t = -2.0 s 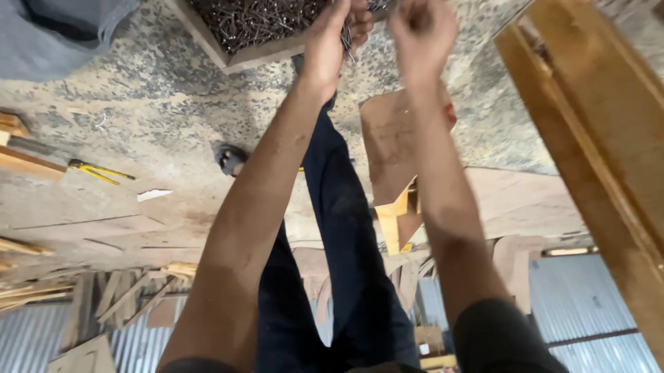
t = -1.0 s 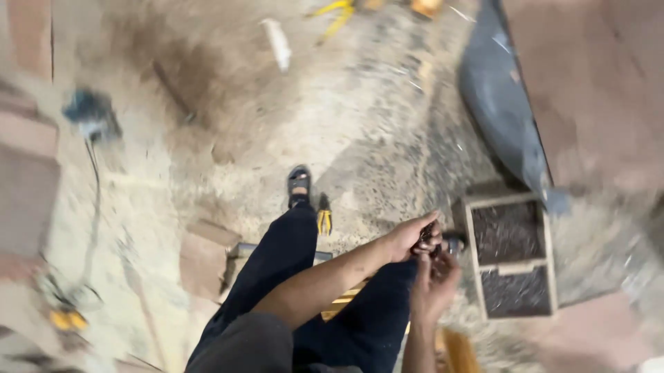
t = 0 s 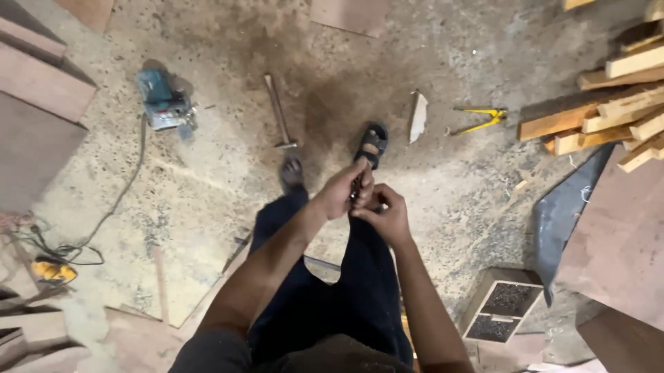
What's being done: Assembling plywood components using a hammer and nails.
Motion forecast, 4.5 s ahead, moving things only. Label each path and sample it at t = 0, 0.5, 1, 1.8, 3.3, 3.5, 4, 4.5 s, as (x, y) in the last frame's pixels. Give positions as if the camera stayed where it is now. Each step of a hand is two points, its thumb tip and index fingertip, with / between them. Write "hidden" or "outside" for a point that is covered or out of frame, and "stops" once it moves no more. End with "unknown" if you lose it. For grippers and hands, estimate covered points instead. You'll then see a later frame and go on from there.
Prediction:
handful of dark nails: (357, 188) hidden hidden hidden (280, 36) (287, 46) (300, 47) (303, 54)
left hand: (358, 159)/(361, 182) (216, 82)/(202, 106) (109, 180)/(79, 179) (160, 105)/(146, 109) (279, 19)/(288, 26) (286, 27)/(293, 35) (298, 24)/(304, 41) (306, 30)/(311, 57)
right hand: (356, 207)/(368, 198) (288, 240)/(305, 254) (202, 294)/(211, 305) (278, 141)/(265, 146) (311, 41)/(311, 38) (315, 46)/(316, 43) (303, 37)/(307, 31) (307, 40)/(307, 41)

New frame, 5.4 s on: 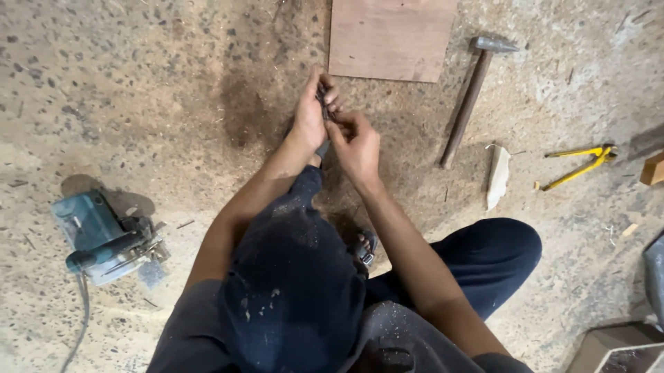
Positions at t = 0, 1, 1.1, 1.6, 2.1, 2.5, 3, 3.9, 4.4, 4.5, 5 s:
wooden-handled hammer: (469, 99) (469, 99) (469, 99) (469, 99) (469, 99) (469, 99) (469, 99) (474, 102) (400, 128) (380, 127) (368, 119)
handful of dark nails: (324, 103) (331, 103) (327, 97) (349, 118) (343, 134) (352, 132) (338, 131) (321, 72) (331, 75) stops
left hand: (313, 69)/(328, 88) (351, 108)/(351, 105) (347, 99)/(348, 100) (354, 94)/(353, 123) (351, 113)/(354, 133) (359, 112)/(366, 123) (345, 116)/(350, 125) (341, 69)/(337, 65) (348, 74)/(344, 68) stops
right hand: (330, 123)/(339, 120) (358, 112)/(353, 118) (363, 111)/(357, 118) (464, 121)/(458, 121) (365, 122)/(365, 120) (371, 119)/(371, 123) (375, 114)/(368, 118) (457, 129)/(473, 127) (394, 143)/(389, 152) (381, 142)/(376, 151) (365, 130)/(363, 143)

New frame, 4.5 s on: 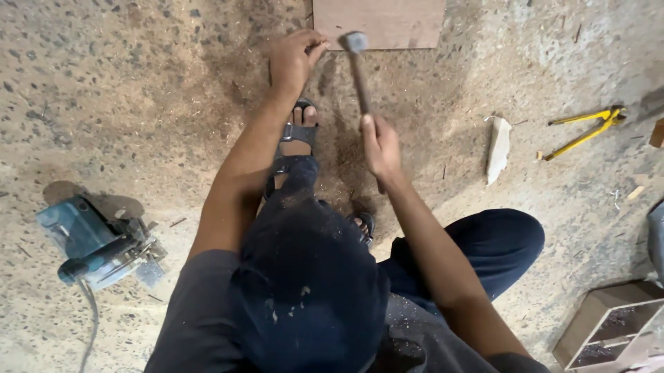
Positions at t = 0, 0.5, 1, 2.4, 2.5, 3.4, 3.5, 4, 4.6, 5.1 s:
wooden-handled hammer: (364, 104) (350, 96) (357, 97) (373, 93) (368, 93) (361, 108) (369, 106) (462, 101) (454, 106) (457, 102)
handful of dark nails: (310, 49) (311, 49) (307, 48) (323, 51) (323, 51) (327, 97) (331, 94) (385, 97) (425, 27) (431, 29)
left hand: (327, 45)/(322, 38) (325, 45)/(321, 38) (322, 46)/(316, 41) (335, 45)/(333, 35) (334, 45)/(333, 35) (319, 67)/(326, 84) (326, 71)/(333, 88) (403, 101)/(405, 98) (438, 31)/(439, 26) (443, 36)/(446, 28)
right hand: (368, 119)/(364, 129) (350, 108)/(350, 121) (355, 104)/(354, 120) (365, 107)/(361, 118) (366, 108)/(357, 119) (338, 122)/(339, 123) (341, 122)/(342, 123) (420, 103)/(413, 106) (429, 113)/(414, 118) (435, 111)/(419, 116)

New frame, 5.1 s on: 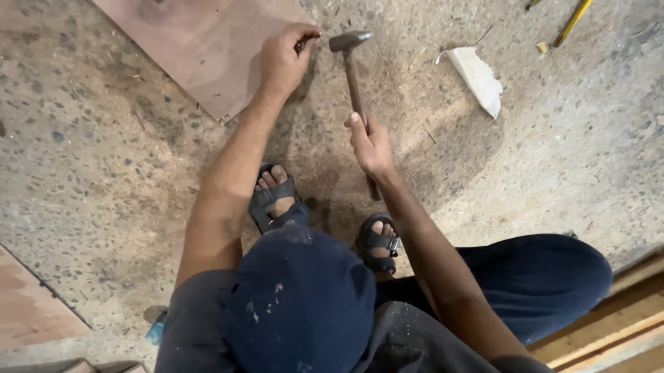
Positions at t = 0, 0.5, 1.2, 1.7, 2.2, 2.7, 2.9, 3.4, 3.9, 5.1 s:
wooden-handled hammer: (358, 106) (362, 99) (338, 95) (347, 84) (345, 114) (343, 109) (367, 117) (385, 112) stops
L-shaped plywood piece with a curved end: (202, 39) (202, 39) (202, 39) (202, 39) (202, 39) (202, 39) (202, 39) (93, 155) outside (201, 51)
handful of dark nails: (301, 45) (303, 47) (313, 102) (298, 88) (294, 60) (294, 63) (293, 66) (217, 152) (139, 241) hidden
left hand: (317, 41)/(314, 32) (317, 43)/(316, 33) (305, 83)/(313, 88) (313, 85)/(315, 74) (308, 54)/(308, 43) (308, 54)/(308, 43) (307, 58)/(308, 48) (256, 222)/(252, 216) (142, 224)/(147, 225) (172, 175)/(188, 176)
right hand: (355, 116)/(347, 126) (359, 106)/(349, 120) (324, 121)/(329, 118) (330, 100)/(333, 107) (344, 124)/(340, 134) (346, 119)/(345, 135) (365, 125)/(363, 134) (220, 110)/(219, 108) outside (232, 78)/(232, 71)

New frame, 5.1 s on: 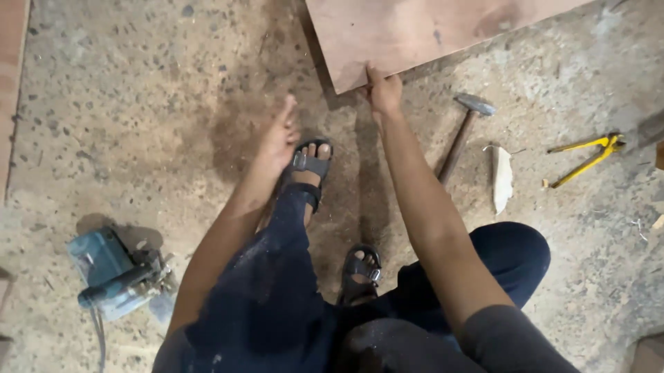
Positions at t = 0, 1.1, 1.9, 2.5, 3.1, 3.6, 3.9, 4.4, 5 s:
wooden-handled hammer: (459, 140) (459, 140) (362, 142) (354, 137) (352, 118) (365, 123) (353, 133) (346, 141) (357, 126)
L-shaped plywood piece with a curved end: (425, 23) (233, 38) stops
handful of dark nails: hidden hidden (313, 109) (310, 112) (326, 127) (321, 107) (319, 109) (316, 106) (362, 127)
left hand: (285, 94)/(292, 104) (338, 124)/(340, 117) (322, 101)/(321, 93) (319, 107)/(318, 100) (320, 110)/(330, 119) (331, 100)/(330, 93) (329, 99)/(329, 93) (323, 98)/(324, 91) (242, 95)/(242, 91)
right hand: (371, 63)/(371, 59) (380, 134)/(386, 130) (369, 158)/(367, 169) (351, 146)/(352, 159) (343, 142)/(341, 146) (355, 137)/(357, 148) (354, 150)/(354, 161) (352, 152)/(351, 167) (339, 144)/(341, 150)

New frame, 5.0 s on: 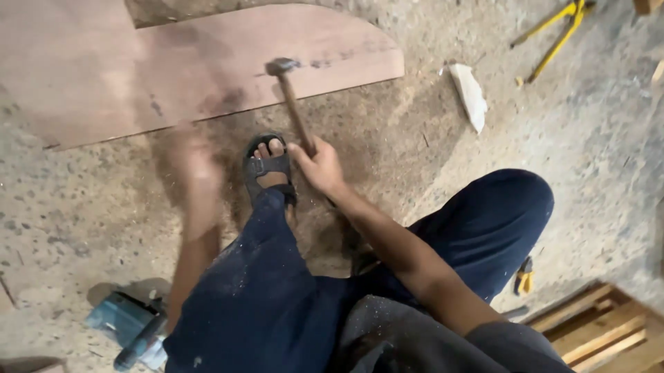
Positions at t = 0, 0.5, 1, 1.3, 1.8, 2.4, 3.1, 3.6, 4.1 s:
wooden-handled hammer: (300, 124) (395, 108) (467, 100) (461, 91) (438, 109) (440, 101) (457, 83) (455, 96) (439, 109)
handful of dark nails: (314, 114) (357, 114) (403, 113) (402, 65) (403, 63) (395, 98) (393, 87) (402, 54) (400, 56)
left hand: (175, 131)/(174, 127) (355, 93)/(363, 98) (420, 105)/(420, 97) (416, 76)/(420, 71) (420, 66)/(424, 58) (403, 79)/(405, 85) (407, 88)/(414, 86) (416, 58)/(418, 51) (415, 58)/(415, 51)
right hand: (292, 147)/(298, 150) (364, 129)/(366, 129) (426, 114)/(423, 123) (426, 107)/(419, 119) (426, 130)/(409, 142) (404, 116)/(402, 120) (420, 100)/(415, 109) (434, 118)/(415, 127) (424, 124)/(406, 140)

